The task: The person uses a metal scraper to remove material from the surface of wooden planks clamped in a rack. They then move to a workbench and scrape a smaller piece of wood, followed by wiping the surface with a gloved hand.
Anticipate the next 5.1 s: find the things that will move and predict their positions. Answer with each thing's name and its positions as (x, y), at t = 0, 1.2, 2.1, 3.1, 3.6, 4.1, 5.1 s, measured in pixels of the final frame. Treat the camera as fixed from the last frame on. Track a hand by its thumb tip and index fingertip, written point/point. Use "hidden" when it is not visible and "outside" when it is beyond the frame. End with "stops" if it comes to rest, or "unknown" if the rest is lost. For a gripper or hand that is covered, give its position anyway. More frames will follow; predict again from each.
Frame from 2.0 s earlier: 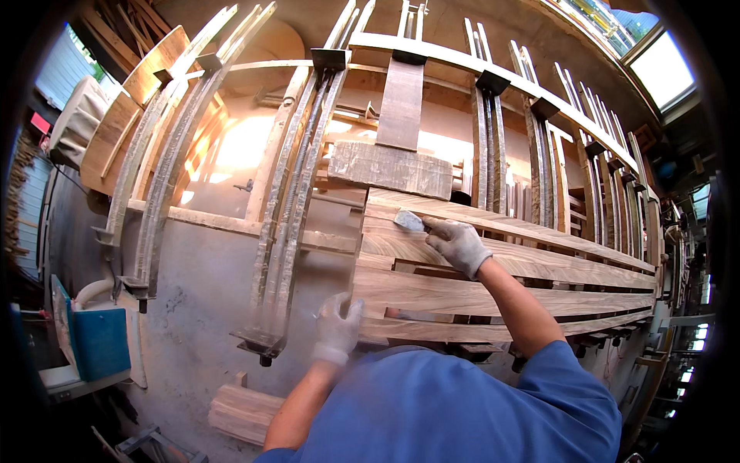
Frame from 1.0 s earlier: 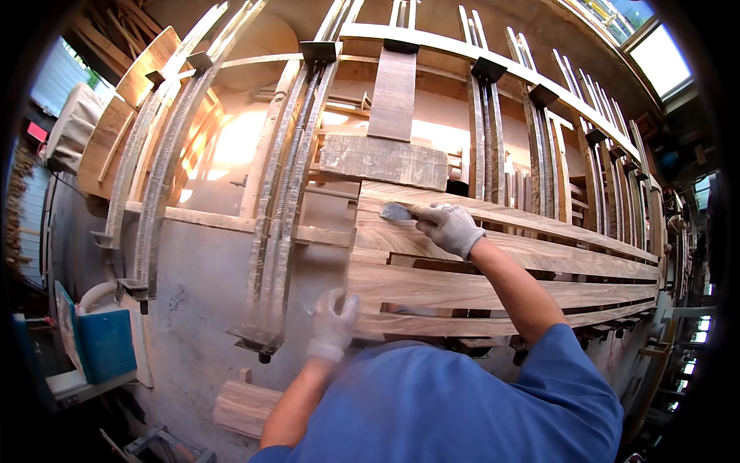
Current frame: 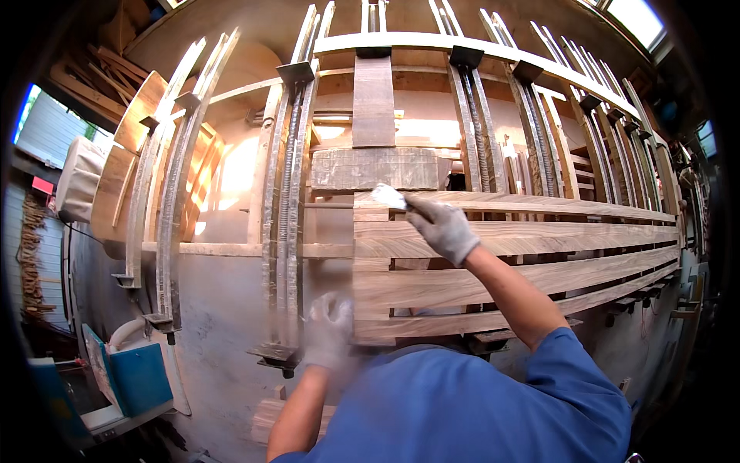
metal scraper with wooden handle: (401, 203) (459, 223) (486, 350) (557, 427) (558, 431) (576, 422) (599, 409)
left hand: (352, 302)/(338, 294) (362, 255)/(335, 227) (361, 306)/(361, 291) (486, 364)/(486, 363) (499, 347)/(496, 341) (583, 330)/(582, 330) (613, 326)/(611, 326)
right hand: (413, 216)/(411, 200) (462, 239)/(467, 224) (485, 366)/(491, 352) (553, 430)/(549, 429) (556, 431)/(554, 430) (519, 437)/(511, 437) (599, 409)/(598, 409)

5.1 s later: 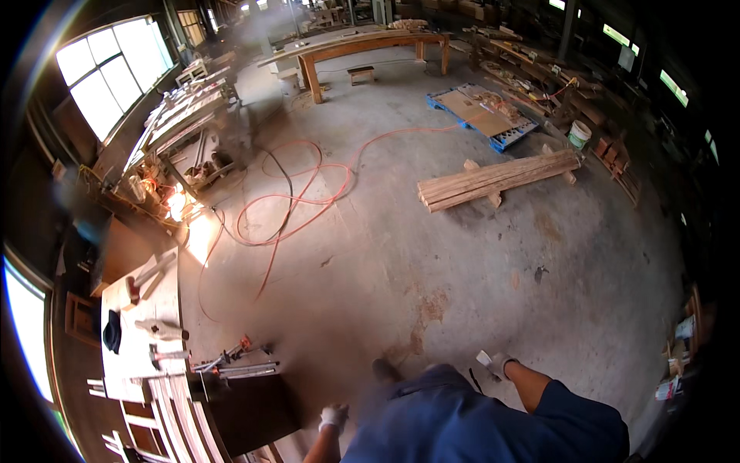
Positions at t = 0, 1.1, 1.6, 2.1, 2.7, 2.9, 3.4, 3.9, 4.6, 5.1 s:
metal scraper with wooden handle: (489, 365) (418, 190) (433, 218) (431, 137) (426, 142) (426, 135) (435, 102) (439, 95) (412, 56) (407, 37)
left hand: (349, 414)/(349, 411) (344, 223)/(342, 226) (330, 172)/(327, 171) (355, 148)/(356, 150) (348, 116)/(349, 118) (352, 112)/(352, 115) (376, 98)/(375, 101) (370, 91)/(370, 93) (380, 63)/(378, 66) (392, 45)/(392, 48)
right hand: (489, 366)/(489, 370) (420, 192)/(422, 198) (431, 210)/(427, 223) (427, 135)/(429, 143) (421, 141)/(421, 144) (423, 134)/(421, 137) (433, 103)/(434, 106) (435, 93)/(433, 96) (411, 56)/(410, 57) (406, 36)/(405, 38)

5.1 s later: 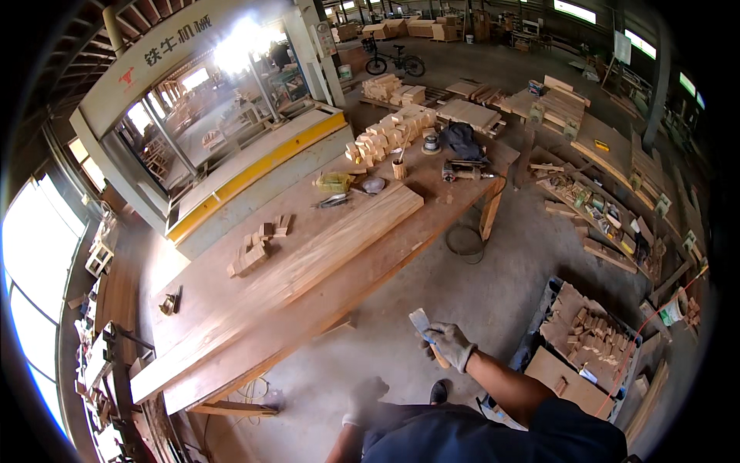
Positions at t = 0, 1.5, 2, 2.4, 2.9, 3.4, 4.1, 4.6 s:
metal scraper with wooden handle: (425, 331) (383, 217) (386, 198) (377, 194) (393, 182) (389, 188) (412, 214) (408, 231)
round purple sanding disc: (373, 184) (373, 184) (373, 184) (373, 184) (373, 184) (376, 193) (392, 209) (394, 210)
left hand: (379, 383)/(381, 385) (370, 208)/(372, 218) (342, 196)/(350, 201) (365, 190)/(366, 194) (331, 194)/(359, 181) (346, 195)/(365, 191) (396, 235)/(393, 225) (399, 244)/(398, 225)
right hand: (423, 332)/(418, 336) (380, 215)/(381, 223) (383, 197)/(382, 204) (378, 194)/(378, 202) (391, 193)/(392, 191) (385, 197)/(389, 192) (409, 218)/(417, 217) (415, 242)/(407, 230)

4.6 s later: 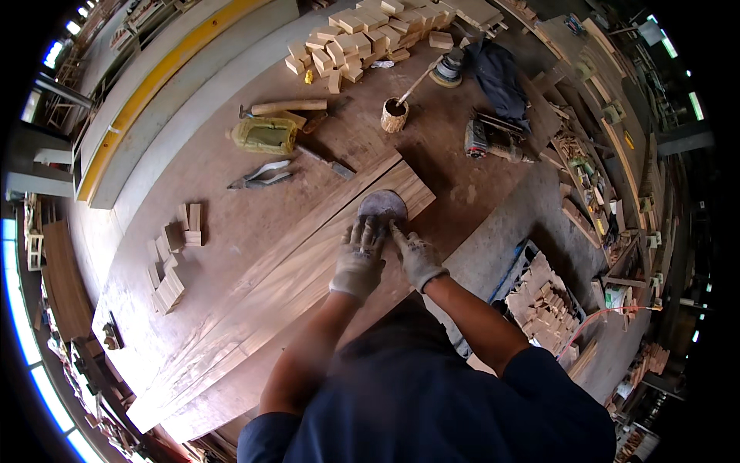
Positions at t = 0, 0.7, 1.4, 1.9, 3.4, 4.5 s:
metal scraper with wooden handle: (394, 229) (398, 215) (399, 241) (431, 257) (409, 257) (392, 254)
round purple sanding disc: (382, 211) (380, 212) (381, 213) (377, 238) (367, 229) (365, 229)
left hand: (383, 262)/(383, 228) (379, 264)/(381, 228) (378, 258)/(382, 225) (361, 262)/(366, 252) (384, 260)/(383, 243) (364, 264)/(371, 252)
right hand: (405, 252)/(393, 226) (404, 243)/(398, 216) (406, 254)/(402, 228) (432, 279)/(434, 254) (413, 279)/(414, 254) (401, 265)/(389, 240)

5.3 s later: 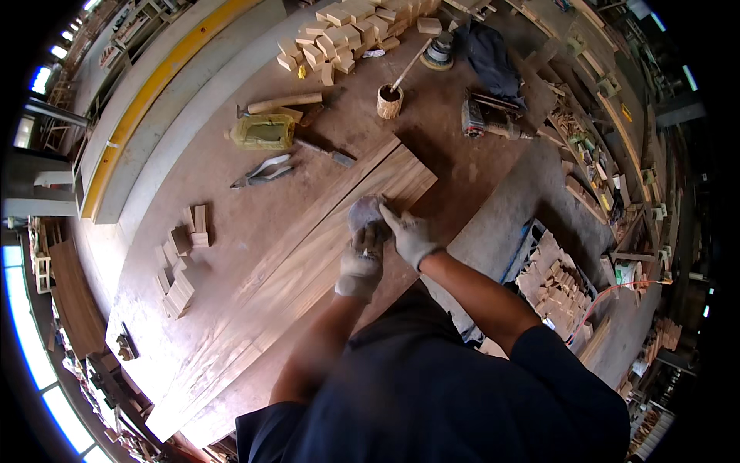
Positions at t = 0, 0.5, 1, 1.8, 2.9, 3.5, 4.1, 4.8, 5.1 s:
metal scraper with wooden handle: (384, 211) (397, 236) (390, 213) (399, 223) (395, 236) (391, 231) (387, 219) (392, 235) (393, 226)
right hand: (401, 231)/(383, 208) (410, 248)/(391, 228) (405, 238)/(389, 213) (402, 233)/(396, 220) (402, 243)/(386, 226) (395, 236)/(384, 216) (393, 231)/(383, 214) (398, 241)/(386, 222) (399, 236)/(387, 217)

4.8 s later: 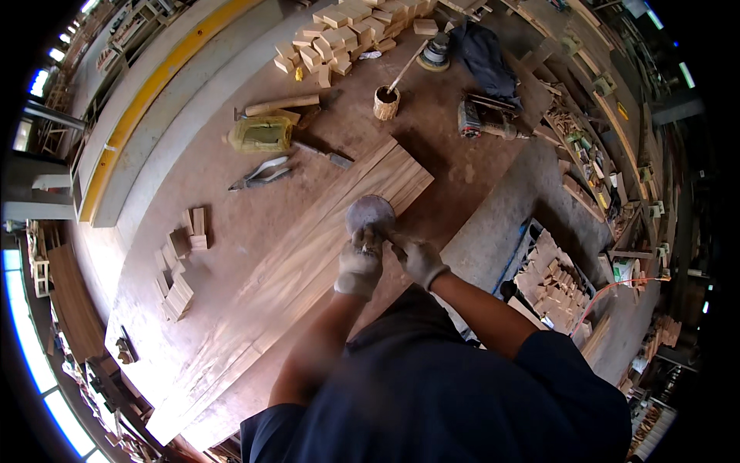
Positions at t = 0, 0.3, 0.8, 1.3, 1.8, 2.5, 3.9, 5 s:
metal scraper with wooden handle: (390, 236) (390, 227) (391, 218) (397, 238) (394, 213) (397, 231) (438, 232) (400, 256)
left hand: (372, 245)/(374, 231) (373, 243)/(373, 229) (371, 245)/(373, 231) (368, 247)/(371, 232) (367, 246)/(372, 231) (374, 242)/(373, 231) (368, 233)/(358, 215) (384, 238)/(387, 253)
right hand: (396, 242)/(383, 222) (396, 236)/(384, 218) (400, 236)/(387, 215) (404, 245)/(391, 227) (401, 234)/(393, 214) (407, 242)/(394, 222) (449, 238)/(427, 238) (401, 270)/(401, 249)

